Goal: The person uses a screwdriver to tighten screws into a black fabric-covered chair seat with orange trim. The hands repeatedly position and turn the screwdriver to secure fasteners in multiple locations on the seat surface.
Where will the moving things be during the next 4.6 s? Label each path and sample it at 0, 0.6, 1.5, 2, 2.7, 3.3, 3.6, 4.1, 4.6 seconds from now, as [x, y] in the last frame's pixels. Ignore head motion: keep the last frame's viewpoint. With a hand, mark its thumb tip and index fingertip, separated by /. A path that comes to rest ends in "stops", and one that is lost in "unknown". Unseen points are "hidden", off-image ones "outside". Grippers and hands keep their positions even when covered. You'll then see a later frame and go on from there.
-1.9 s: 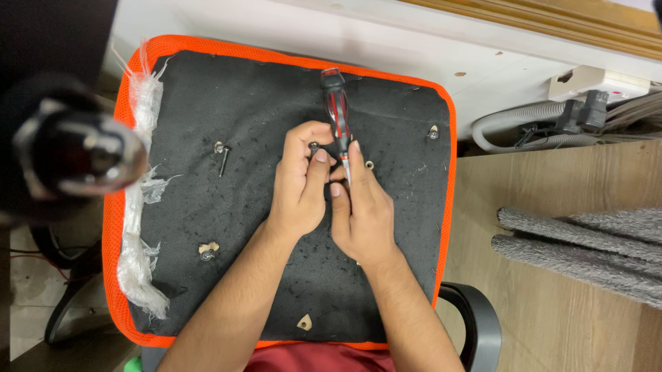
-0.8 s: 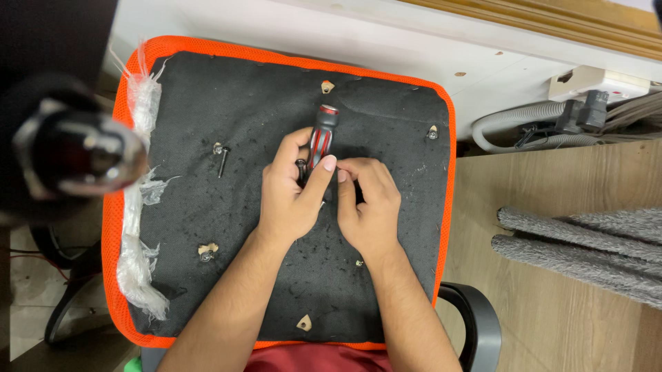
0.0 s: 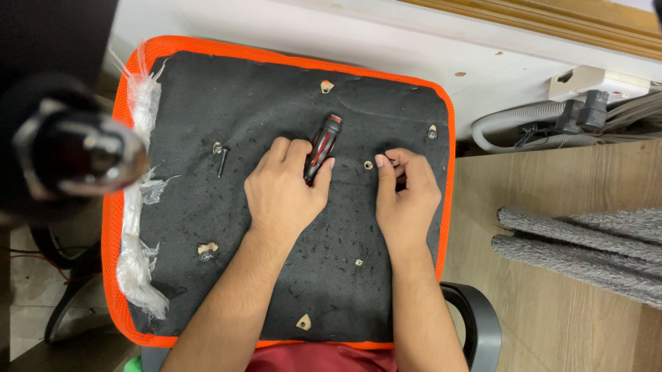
red and black screwdriver: [319, 157] [334, 134] stops
short metal screw: [394, 162] [384, 163] [370, 164] stops
left hand: [330, 162]/[309, 154] [360, 179]/[363, 155] [360, 188]/[362, 162] stops
right hand: [377, 159]/[386, 155] [368, 164]/[365, 143] [369, 171]/[368, 161] [366, 167]/[369, 160] [361, 174]/[374, 156] [363, 163]/[375, 160] [363, 164]/[375, 161] stops

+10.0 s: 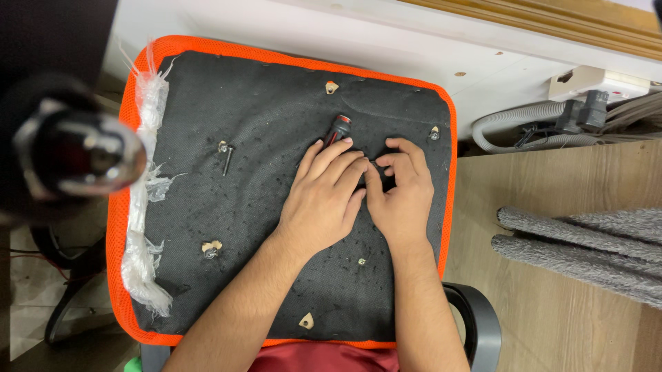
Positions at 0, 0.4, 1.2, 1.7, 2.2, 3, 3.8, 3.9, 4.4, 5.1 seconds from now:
red and black screwdriver: [336, 133] [336, 133] [336, 133] [336, 133] [336, 133] [336, 133] [336, 133] [336, 133] [307, 156] [239, 145]
long black bolt: hidden hidden [301, 149] [303, 144] [322, 158] [352, 179] [376, 165] stops
left hand: [361, 194]/[363, 163] [361, 192]/[363, 161] [302, 155]/[307, 141] [309, 147]/[304, 139] [353, 182]/[356, 172] [350, 181]/[351, 146] [354, 192]/[357, 157] [356, 194]/[360, 158] [365, 191]/[369, 150] [375, 167]/[376, 162]
right hand: [369, 168]/[380, 160] [371, 171]/[374, 157] [398, 168]/[389, 155] [389, 166]/[384, 154] [372, 173]/[364, 158] [348, 183]/[353, 172] [379, 167]/[384, 167] [377, 167]/[383, 167] [374, 166]/[380, 164] [396, 165]/[391, 149]

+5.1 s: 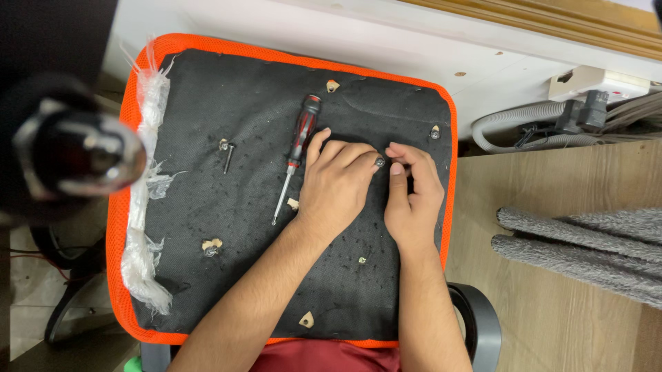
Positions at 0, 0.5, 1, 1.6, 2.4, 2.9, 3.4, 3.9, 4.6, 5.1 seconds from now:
red and black screwdriver: [296, 150] [296, 150] [296, 150] [296, 150] [296, 150] [296, 150] [296, 150] [296, 150] [273, 145] [291, 169]
long black bolt: [380, 162] [370, 168] [355, 161] [353, 163] hidden hidden hidden hidden [328, 185] [328, 185]
left hand: [375, 166]/[376, 161] [373, 165]/[374, 158] [363, 164]/[359, 146] [352, 170]/[357, 151] [358, 180]/[363, 147] [350, 178]/[358, 141] [354, 182]/[359, 143] [359, 181]/[360, 142] [324, 153]/[312, 119] [335, 164]/[321, 146]
right hand: [397, 164]/[391, 148] [381, 165]/[381, 152] [377, 170]/[378, 156] [376, 180]/[367, 154] [369, 169]/[381, 154] [357, 179]/[350, 171] [370, 181]/[357, 159] [370, 175]/[375, 150] [366, 171]/[370, 153] [353, 179]/[357, 158]

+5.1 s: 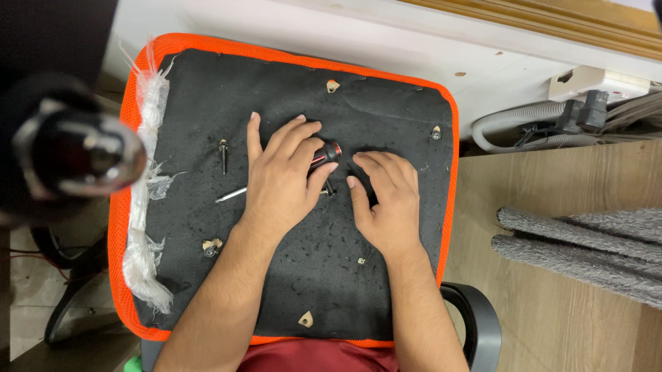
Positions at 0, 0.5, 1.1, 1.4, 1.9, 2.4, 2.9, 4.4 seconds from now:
red and black screwdriver: [290, 169] [365, 174] [384, 164] [386, 167] [407, 194] [443, 202] [417, 188] [406, 178]
left hand: [335, 165]/[321, 147] [373, 221]/[375, 219] [365, 189]/[357, 158] [353, 185]/[357, 150] [367, 194]/[366, 159] [374, 191]/[372, 157] [370, 202]/[377, 167] [369, 203]/[367, 153]
right hand: [352, 180]/[356, 159] [352, 177]/[370, 154] [361, 177]/[389, 144] [371, 173]/[393, 149] [384, 182]/[403, 164] [433, 206]/[432, 180] [386, 178]/[398, 170] [383, 164]/[379, 160]

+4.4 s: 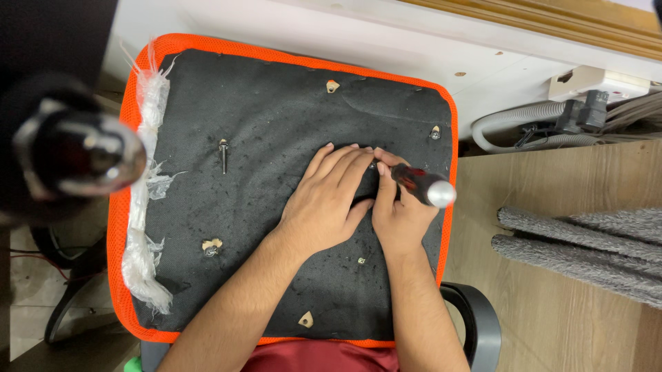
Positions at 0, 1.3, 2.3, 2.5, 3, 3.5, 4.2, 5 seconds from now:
red and black screwdriver: [408, 178] [439, 200] [439, 213] [425, 168] [371, 153] [419, 199] [441, 173] [455, 215]
left hand: [370, 203]/[368, 152] [367, 202]/[360, 163] [361, 195]/[358, 164] [360, 191]/[355, 153] [360, 194]/[356, 155] [362, 193]/[356, 159] [360, 190]/[352, 146] [361, 192]/[355, 163]
right hand: [384, 163]/[380, 160] [393, 167]/[390, 162] [392, 172]/[406, 153] [402, 163]/[401, 153] [391, 165]/[384, 153] [402, 171]/[404, 160] [410, 160]/[405, 154] [424, 187]/[435, 183]

